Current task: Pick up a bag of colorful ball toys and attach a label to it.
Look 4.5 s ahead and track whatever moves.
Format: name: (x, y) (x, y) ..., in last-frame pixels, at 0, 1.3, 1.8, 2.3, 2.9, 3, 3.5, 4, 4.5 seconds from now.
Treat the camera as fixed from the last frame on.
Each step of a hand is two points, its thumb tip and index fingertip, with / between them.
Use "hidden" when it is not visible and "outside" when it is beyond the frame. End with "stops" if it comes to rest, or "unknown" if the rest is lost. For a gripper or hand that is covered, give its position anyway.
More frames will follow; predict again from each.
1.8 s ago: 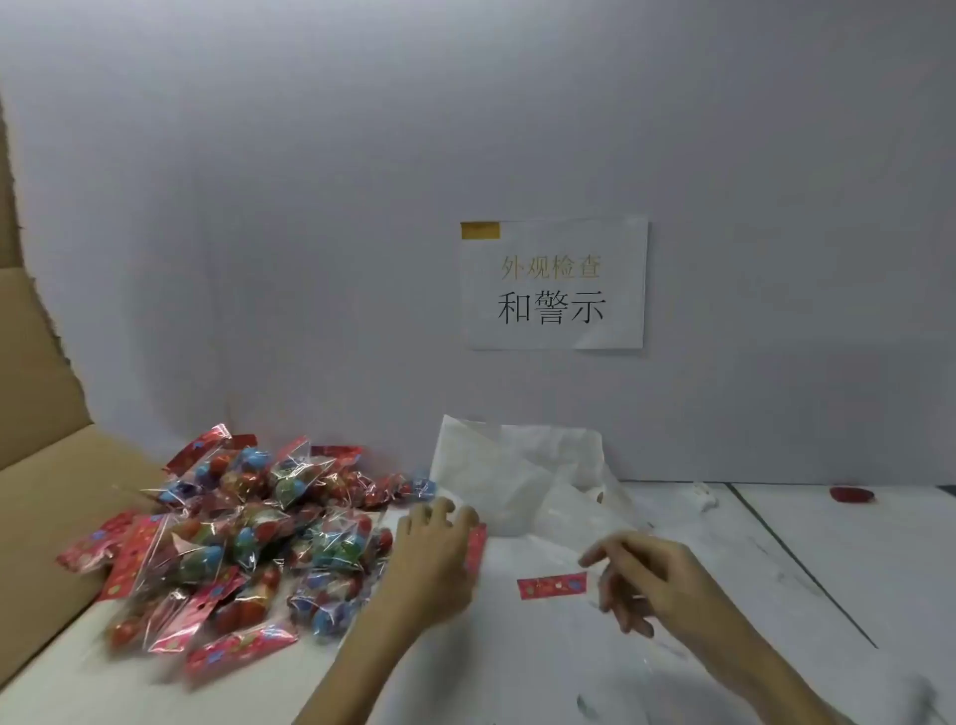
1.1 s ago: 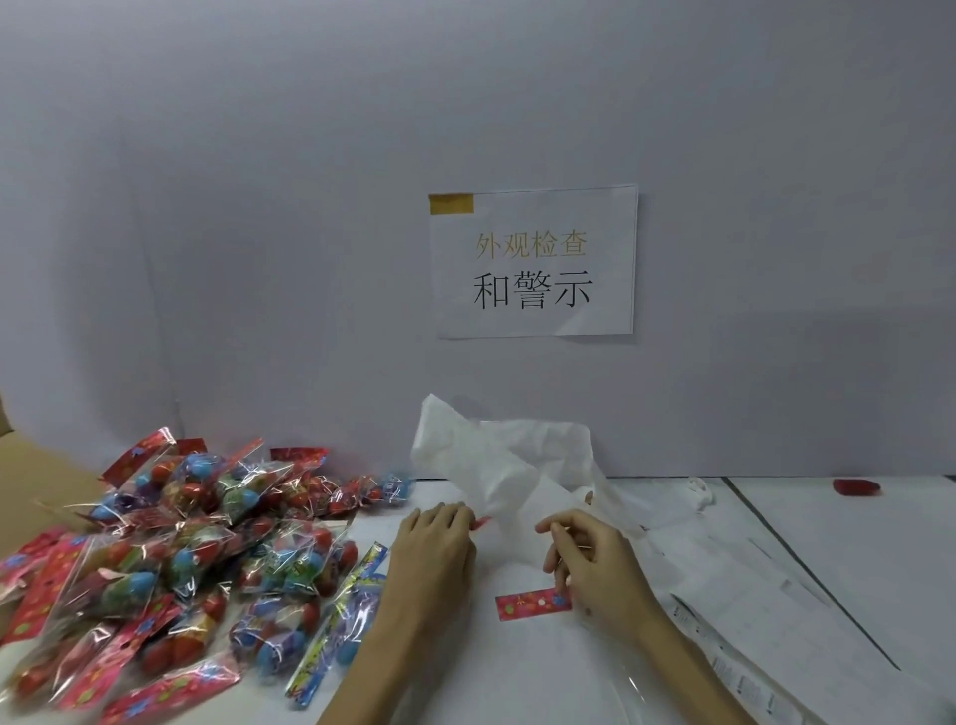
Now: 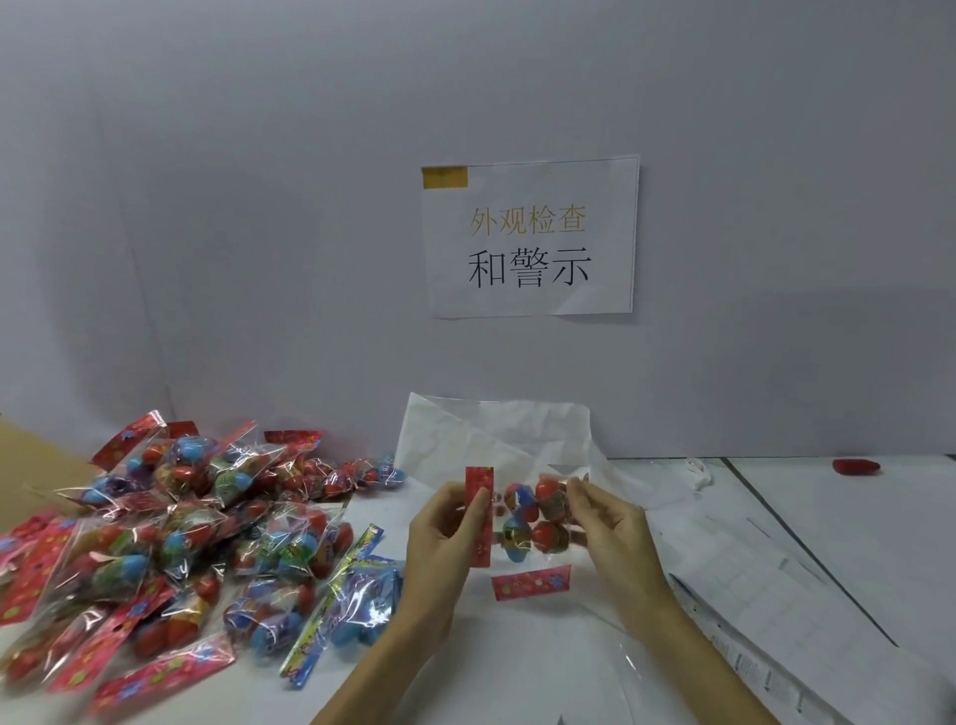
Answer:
ball toy bag with red header: (520, 519) (516, 513) (517, 541) (508, 520) (517, 495) (521, 500) (521, 502) (510, 489) (511, 478)
left hand: (488, 493)/(499, 496) (481, 496)/(496, 506) (494, 495)/(504, 499) (500, 488)/(474, 466) (518, 514)/(476, 460) (524, 518)/(478, 450) (515, 531)/(521, 489) (524, 510)/(514, 490) (504, 504)/(482, 483)
right hand: (573, 481)/(548, 481) (554, 493)/(539, 484) (550, 503)/(529, 498) (537, 526)/(538, 471) (551, 514)/(537, 501) (558, 502)/(534, 506) (553, 524)/(526, 517) (527, 527)/(526, 504) (540, 513)/(545, 491)

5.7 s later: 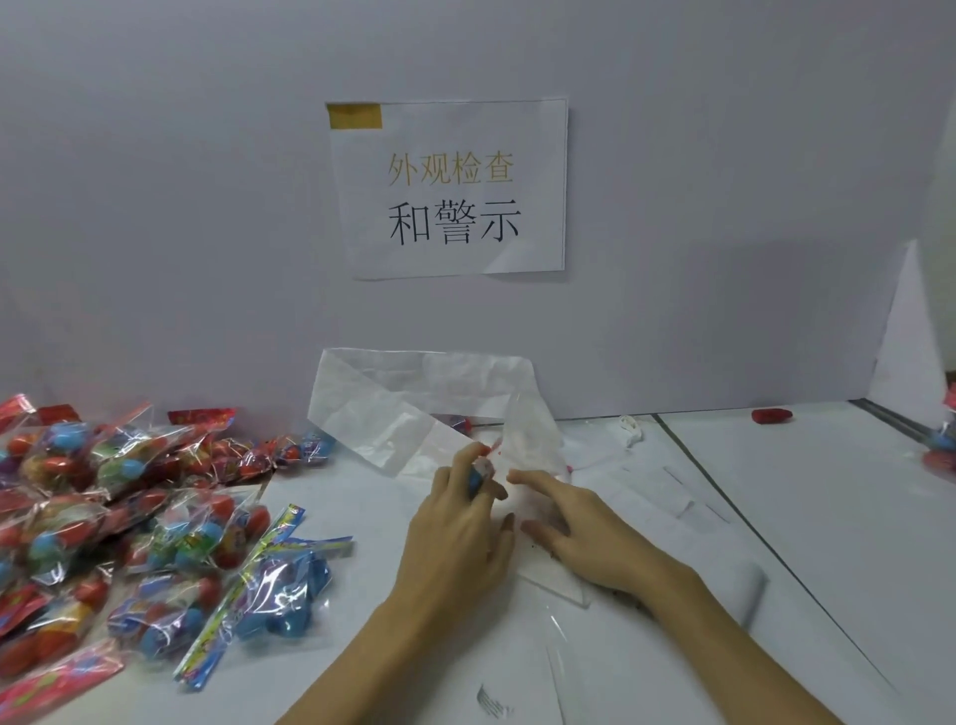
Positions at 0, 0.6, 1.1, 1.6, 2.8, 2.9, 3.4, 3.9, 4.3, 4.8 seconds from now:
ball toy bag with red header: (478, 475) (454, 471) (437, 466) (438, 465) (439, 425) (444, 429) (455, 442) (460, 448) (464, 445) (480, 439)
white sheet of printed labels: (642, 561) (590, 556) (571, 549) (568, 552) (536, 551) stops
small white printed label: hidden hidden (521, 494) (518, 497) (500, 467) (502, 465) (502, 476) (502, 475) (509, 474) (513, 470)
left hand: (503, 517)/(497, 496) (485, 499)/(480, 508) (475, 484)/(476, 489) (496, 503)/(482, 500) (476, 473)/(441, 409) (480, 469)/(443, 405) (486, 463)/(451, 409) (502, 472)/(458, 410) (502, 466)/(441, 400) (475, 445)/(463, 424)
right hand: (522, 523)/(507, 475) (600, 490)/(551, 474) (534, 484)/(521, 470) (538, 487)/(536, 483) (515, 461)/(539, 404) (518, 459)/(544, 403) (513, 470)/(540, 408) (509, 466)/(517, 438) (521, 463)/(510, 463) (529, 465)/(520, 462)

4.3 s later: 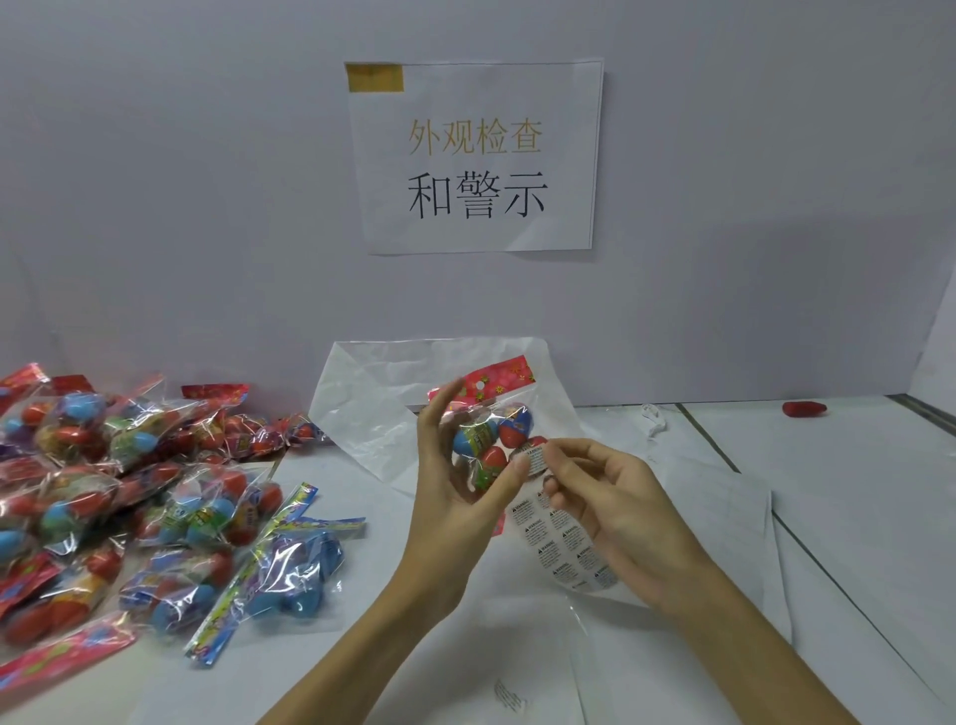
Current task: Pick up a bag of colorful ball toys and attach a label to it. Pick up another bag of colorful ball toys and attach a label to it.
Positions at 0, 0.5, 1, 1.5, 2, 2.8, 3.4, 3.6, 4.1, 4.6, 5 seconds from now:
ball toy bag with red header: (490, 428) (506, 422) (516, 427) (493, 439) (520, 437) (539, 437) outside hidden hidden hidden hidden
bag of blue ball toys with blue header: (294, 574) (294, 574) (294, 574) (294, 574) (294, 574) (294, 574) (294, 574) (294, 574) (411, 447) (476, 443) (479, 481)
left hand: (526, 452)/(463, 380) (499, 429)/(484, 406) (509, 444)/(472, 398) (476, 417)/(463, 414) (492, 437)/(516, 431) (505, 445)/(499, 437) (452, 444)/(459, 461) (387, 482)/(354, 474) (444, 447)/(412, 423) (443, 433)/(427, 410) (456, 448)/(458, 445)
right hand: (547, 449)/(533, 448) (554, 451)/(544, 448) (535, 456)/(527, 422) (527, 466)/(520, 448) (523, 468)/(529, 435) (548, 457)/(531, 460) (657, 378)/(615, 377) (508, 444)/(484, 468) (494, 447)/(475, 448) (511, 445)/(496, 437) (506, 441)/(497, 444)

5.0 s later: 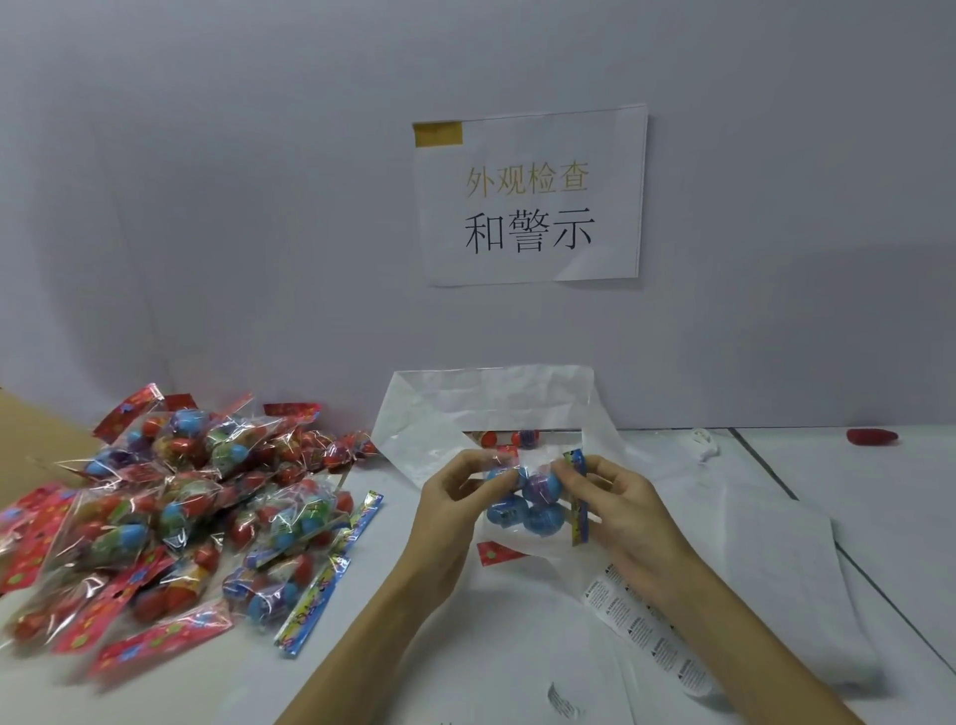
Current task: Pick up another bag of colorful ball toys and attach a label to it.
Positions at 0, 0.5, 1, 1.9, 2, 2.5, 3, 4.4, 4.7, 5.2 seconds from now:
bag of blue ball toys with blue header: (532, 498) (522, 464) (529, 482) (524, 499) (521, 501) (527, 466) (524, 467) (535, 483) (533, 484) (522, 480)
white sheet of printed labels: (654, 617) (654, 617) (654, 617) (654, 617) (654, 617) (654, 617) (654, 617) (654, 580) stops
left hand: (511, 466)/(512, 463) (499, 459)/(501, 446) (504, 464)/(513, 450) (506, 462)/(516, 469) (504, 461)/(513, 469) (512, 474)/(499, 439) (521, 484)/(499, 434) (562, 521)/(551, 538) (561, 514)/(556, 530) (556, 516)/(549, 531)
right hand: (557, 461)/(548, 464) (573, 457)/(558, 457) (560, 451)/(545, 451) (557, 462)/(538, 479) (557, 460)/(533, 477) (546, 473)/(540, 459) (536, 490)/(532, 463) (592, 518)/(582, 509) (589, 532)/(585, 515) (585, 526)/(583, 521)

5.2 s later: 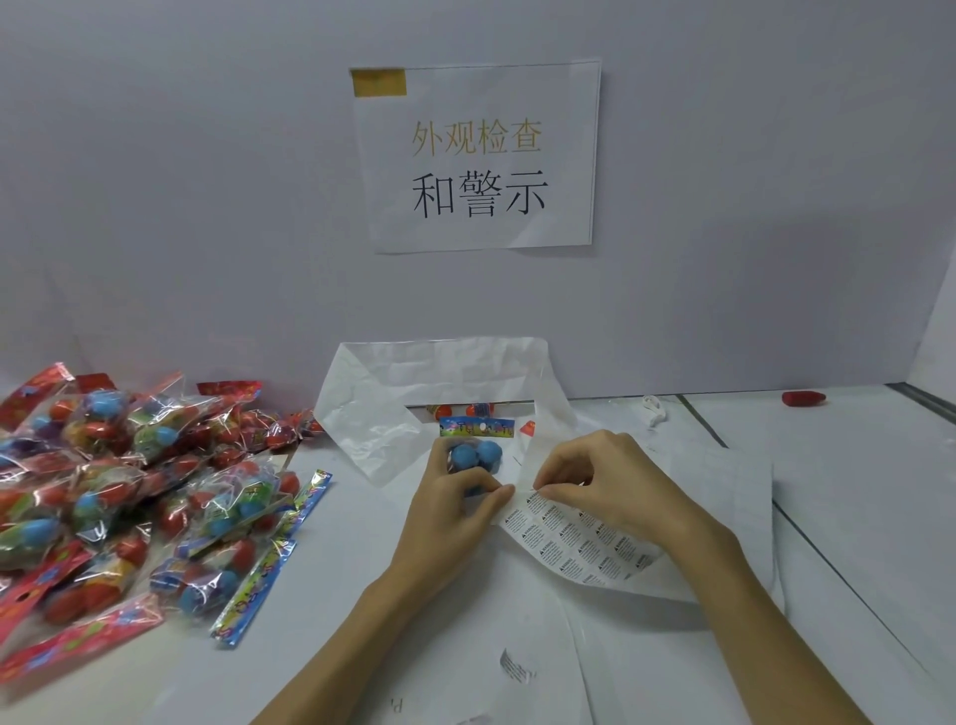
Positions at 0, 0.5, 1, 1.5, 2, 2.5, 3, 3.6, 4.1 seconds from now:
bag of blue ball toys with blue header: (475, 451) (463, 453) (457, 436) (461, 434) (460, 432) (458, 454) (465, 436) (501, 457) (495, 432)
white sheet of printed labels: (597, 540) (597, 541) (593, 567) stops
small white printed label: (535, 501) (529, 488) (493, 452) (486, 459) (484, 456) (491, 464) (489, 457) (483, 494) hidden
left hand: (509, 486)/(503, 501) (502, 467)/(505, 471) (471, 445)/(471, 400) (475, 441)/(475, 398) (483, 445)/(471, 389) (440, 420)/(406, 397) (467, 436)/(461, 418) (490, 442)/(494, 433) (455, 426)/(448, 412)
right hand: (538, 494)/(536, 489) (531, 474)/(528, 477) (507, 442)/(502, 414) (497, 446)/(502, 409) (495, 436)/(497, 434) (498, 447)/(493, 444) (512, 444)/(501, 436) (532, 414)/(543, 402) (509, 453)/(502, 422)

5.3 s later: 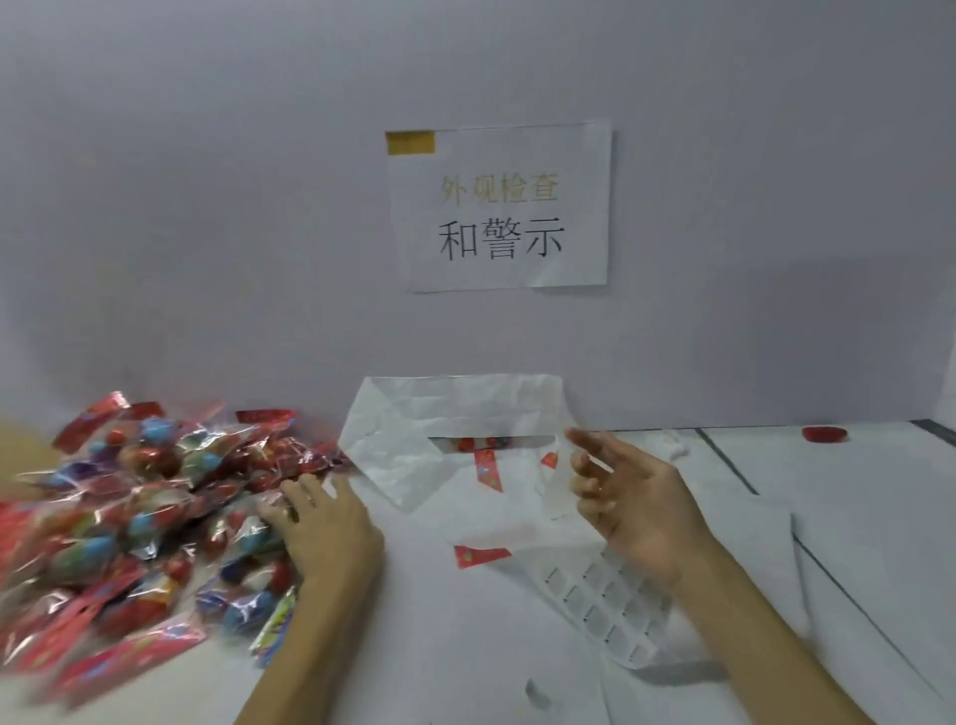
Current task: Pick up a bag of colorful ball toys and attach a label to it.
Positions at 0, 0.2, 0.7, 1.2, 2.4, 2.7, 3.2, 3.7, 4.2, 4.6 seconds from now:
multicolored ball toy bag with blue header: (257, 531) (256, 517) (458, 478) (498, 507) (505, 515) (495, 510) (484, 474) (501, 498) (488, 484) (498, 509)
left hand: (352, 508)/(332, 473) (334, 501)/(336, 463) (463, 452)/(463, 449) (485, 465)/(497, 473) (479, 467)/(493, 480) (464, 456)/(473, 460) (455, 447)/(475, 457) (492, 478)/(495, 470) (463, 462)/(479, 469) (487, 475)/(497, 487)
right hand: (594, 439)/(561, 439) (555, 466)/(527, 468) (527, 478)/(504, 462) (539, 468)/(521, 468) (531, 465)/(506, 499) (538, 466)/(530, 523) (534, 484)/(510, 451) (540, 458)/(523, 457) (538, 474)/(524, 468) (545, 477)/(535, 480)

